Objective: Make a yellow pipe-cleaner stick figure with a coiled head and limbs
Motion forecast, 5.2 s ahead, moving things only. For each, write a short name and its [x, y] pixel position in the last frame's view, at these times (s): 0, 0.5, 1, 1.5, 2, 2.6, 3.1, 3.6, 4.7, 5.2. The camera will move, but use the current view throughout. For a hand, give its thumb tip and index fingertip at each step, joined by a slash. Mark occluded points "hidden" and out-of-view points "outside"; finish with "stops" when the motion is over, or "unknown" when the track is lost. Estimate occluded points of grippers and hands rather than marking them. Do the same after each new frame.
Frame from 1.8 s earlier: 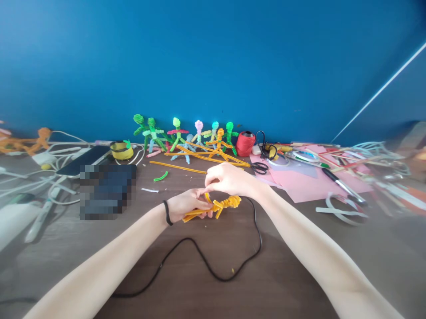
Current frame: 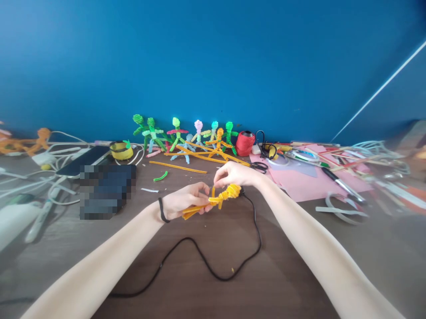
yellow pipe-cleaner stick figure: [214, 200] [202, 202] [200, 176] [198, 171] [203, 176] [216, 206] [200, 204] [198, 175] [200, 171] [202, 170]
left hand: [214, 202]/[209, 195] [212, 197]/[206, 191] [200, 180]/[191, 179] [197, 176]/[191, 176] [202, 184]/[197, 185] [216, 207]/[206, 201] [213, 196]/[205, 191] [199, 178]/[187, 180] [197, 178]/[187, 183] [202, 177]/[189, 180]
right hand: [217, 187]/[216, 188] [209, 187]/[211, 193] [210, 176]/[211, 180] [213, 177]/[219, 180] [217, 183]/[217, 186] [216, 185]/[216, 186] [205, 193]/[209, 197] [208, 177]/[209, 182] [207, 179]/[205, 179] [207, 175]/[207, 178]

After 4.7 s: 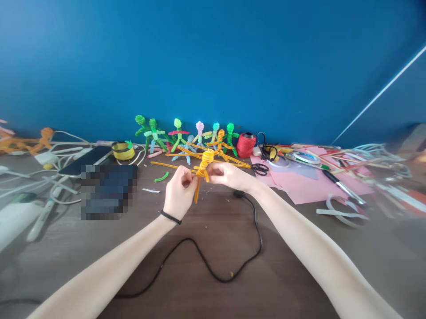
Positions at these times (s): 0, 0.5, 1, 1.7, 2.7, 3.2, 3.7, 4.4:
yellow pipe-cleaner stick figure: [202, 172] [203, 171] [199, 173] [209, 189] [202, 177] [191, 171] [196, 172] [202, 176]
left hand: [199, 178]/[189, 183] [203, 178]/[191, 181] [202, 182]/[195, 181] [209, 196]/[205, 192] [202, 182]/[190, 182] [193, 174]/[180, 178] [196, 175]/[184, 179] [203, 186]/[196, 184]
right hand: [208, 180]/[206, 180] [208, 176]/[209, 179] [212, 178]/[210, 184] [211, 181]/[212, 181] [211, 174]/[213, 179] [208, 175]/[210, 181] [213, 172]/[214, 176] [211, 179]/[213, 184]

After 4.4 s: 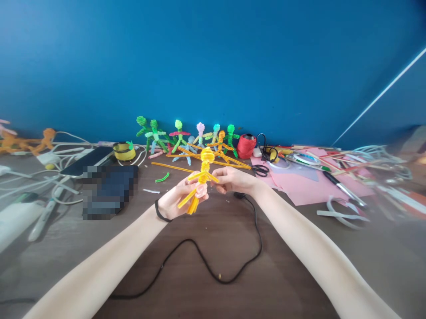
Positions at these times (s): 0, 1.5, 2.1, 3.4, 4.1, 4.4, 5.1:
yellow pipe-cleaner stick figure: [202, 177] [198, 176] [192, 173] [196, 174] [200, 177] [201, 177] [203, 170]
left hand: [204, 187]/[197, 185] [198, 179]/[185, 182] [194, 174]/[181, 182] [200, 180]/[195, 178] [201, 187]/[198, 181] [201, 186]/[197, 184] [203, 174]/[200, 176]
right hand: [212, 180]/[214, 185] [207, 174]/[211, 181] [203, 173]/[210, 179] [204, 173]/[207, 175] [203, 179]/[200, 178] [204, 179]/[201, 179] [204, 174]/[205, 176]

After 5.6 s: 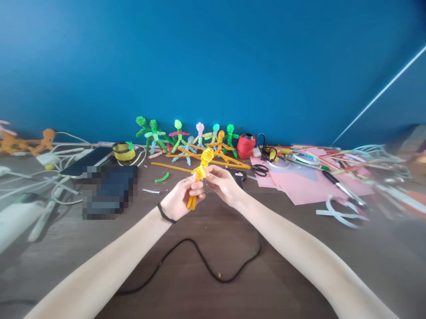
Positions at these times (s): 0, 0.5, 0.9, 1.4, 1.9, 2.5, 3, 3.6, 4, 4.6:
left hand: [199, 176]/[200, 179] [201, 175]/[203, 181] [200, 175]/[201, 178] [204, 176]/[209, 180] [206, 178]/[209, 183] [206, 178]/[205, 193] [203, 177]/[201, 192] [203, 183]/[202, 195] [203, 186]/[201, 195] [207, 185]/[211, 190]
right hand: [205, 174]/[206, 177] [205, 174]/[207, 179] [204, 173]/[206, 178] [204, 174]/[208, 172] [207, 180]/[201, 174] [205, 184]/[203, 182] [202, 182]/[202, 180] [203, 177]/[205, 181] [204, 176]/[205, 181] [209, 170]/[211, 177]

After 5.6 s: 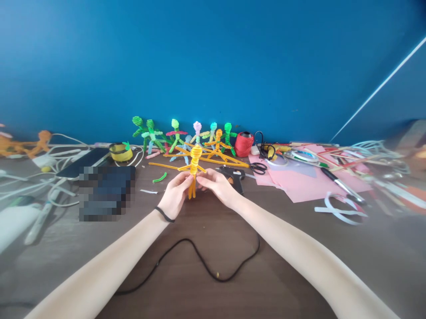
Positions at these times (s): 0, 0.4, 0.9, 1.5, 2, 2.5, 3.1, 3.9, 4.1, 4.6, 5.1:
yellow pipe-cleaner stick figure: [194, 170] [195, 173] [192, 177] [184, 179] [182, 179] [183, 181] [186, 181] [201, 186] [206, 190] stops
long yellow pipe cleaner: [176, 167] [176, 167] [176, 167] [176, 167] [172, 168] [231, 194] [235, 212] [237, 196] [240, 197] [241, 197] [240, 201]
left hand: [195, 177]/[196, 176] [196, 179]/[197, 177] [194, 177]/[196, 177] [186, 176]/[186, 177] [184, 176]/[185, 177] [185, 177]/[186, 180] [187, 178]/[189, 180] [201, 184]/[202, 182] [206, 188]/[207, 185] [205, 188]/[205, 187] [204, 187]/[205, 181]
right hand: [198, 179]/[199, 177] [194, 186]/[200, 186] [197, 193]/[201, 192] [204, 166]/[204, 167] [193, 171]/[191, 172] [254, 193]/[250, 196] [204, 204]/[204, 206] [215, 185]/[213, 184] [215, 184]/[215, 190] [216, 183]/[218, 191] [216, 185]/[214, 192]

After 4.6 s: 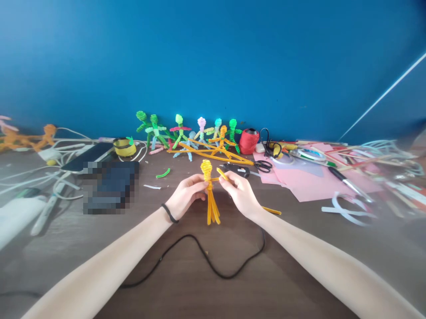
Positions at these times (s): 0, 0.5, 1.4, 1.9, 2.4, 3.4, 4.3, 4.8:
left hand: [209, 184]/[210, 183] [209, 183]/[209, 177] [209, 179]/[210, 182] [207, 180]/[209, 185] [207, 183]/[207, 184] [214, 191]/[216, 193] [209, 188]/[206, 193] [205, 178]/[206, 183]
right hand: [221, 179]/[222, 187] [221, 181]/[219, 188] [215, 189]/[213, 190] [210, 193]/[215, 195] [212, 191]/[214, 191] [220, 186]/[214, 187] [216, 189]/[214, 196] [215, 192]/[209, 192]

